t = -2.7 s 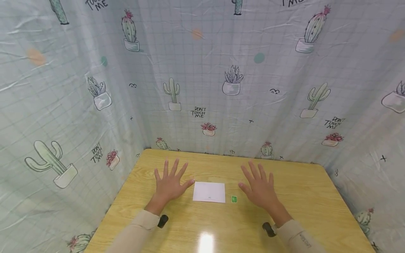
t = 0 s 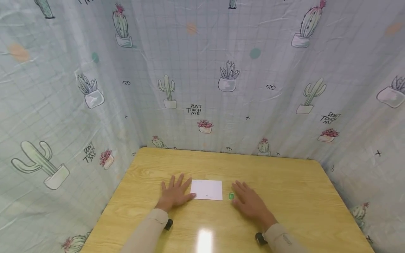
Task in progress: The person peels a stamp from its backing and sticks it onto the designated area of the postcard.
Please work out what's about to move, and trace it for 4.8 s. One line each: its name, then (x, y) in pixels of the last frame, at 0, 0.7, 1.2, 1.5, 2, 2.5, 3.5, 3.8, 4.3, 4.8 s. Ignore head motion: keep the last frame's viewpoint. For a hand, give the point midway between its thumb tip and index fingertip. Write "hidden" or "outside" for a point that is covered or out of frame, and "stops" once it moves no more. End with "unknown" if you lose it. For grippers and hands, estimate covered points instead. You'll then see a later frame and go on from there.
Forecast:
small green postage stamp: (231, 197) (231, 197) (231, 195) (231, 196) (230, 194) (230, 194) (233, 192) (233, 189) (233, 182) (232, 179)
right hand: (232, 192) (231, 197) (231, 196) (230, 196) (230, 195) (230, 196) (232, 192) (232, 188) (232, 182) (232, 178)

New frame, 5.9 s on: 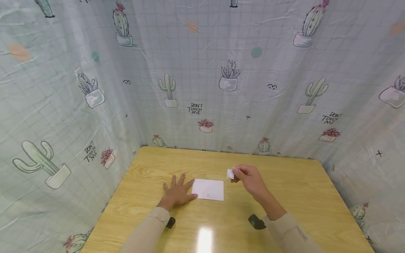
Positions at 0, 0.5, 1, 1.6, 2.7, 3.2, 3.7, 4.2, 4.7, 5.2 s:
left hand: (193, 188) (193, 185) (201, 180) (209, 174) (223, 176) (224, 174) (224, 175) (225, 176) stops
right hand: (231, 173) (228, 172) (228, 171) (227, 170) (227, 172) (226, 176) (225, 178) (226, 179) stops

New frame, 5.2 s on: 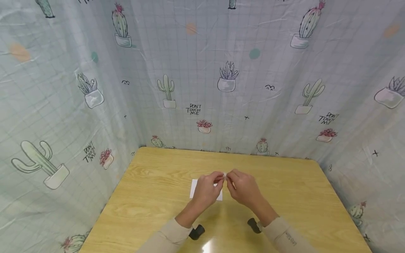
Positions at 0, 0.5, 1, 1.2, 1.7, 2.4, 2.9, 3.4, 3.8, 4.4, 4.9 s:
small green postage stamp: (225, 175) (225, 176) (227, 175) (225, 174) (223, 171) (219, 168) (219, 167) (220, 167) (222, 169) (230, 171) (230, 173)
small white stamp backing paper: hidden (227, 177) (231, 175) (232, 175) (241, 175) (250, 180) (256, 184) (258, 187) (247, 211) stops
left hand: (223, 178) (223, 178) (223, 177) (223, 176) (219, 173) (215, 170) (215, 169) (216, 170) (219, 171) (227, 174) (228, 174)
right hand: (226, 180) (228, 178) (232, 178) (235, 179) (244, 180) (253, 184) (259, 187) (262, 188) (257, 183) (232, 175) (233, 175)

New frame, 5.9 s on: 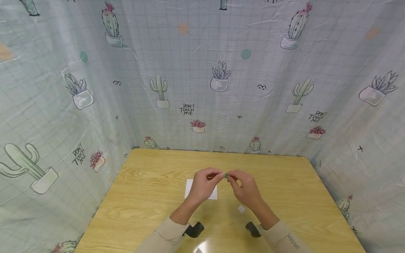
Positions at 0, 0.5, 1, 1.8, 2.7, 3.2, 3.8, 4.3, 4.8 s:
small green postage stamp: (226, 176) (224, 177) (225, 179) (227, 180) (230, 181) (228, 181) (225, 181) (220, 180) (218, 179)
left hand: (223, 174) (222, 175) (223, 176) (214, 177) (192, 184) (189, 185) (189, 187) unknown
right hand: (226, 178) (225, 177) (225, 176) (227, 178) (230, 179) (227, 179) (224, 179) (220, 178) (218, 177)

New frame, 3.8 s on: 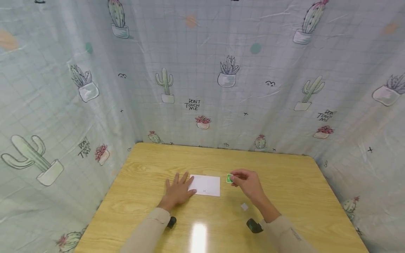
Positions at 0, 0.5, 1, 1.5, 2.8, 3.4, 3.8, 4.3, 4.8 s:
small green postage stamp: (230, 179) (225, 178) (222, 177) (222, 175) (218, 178) stops
right hand: (230, 176) (225, 176) (222, 175) (221, 173) (218, 176) (219, 177) stops

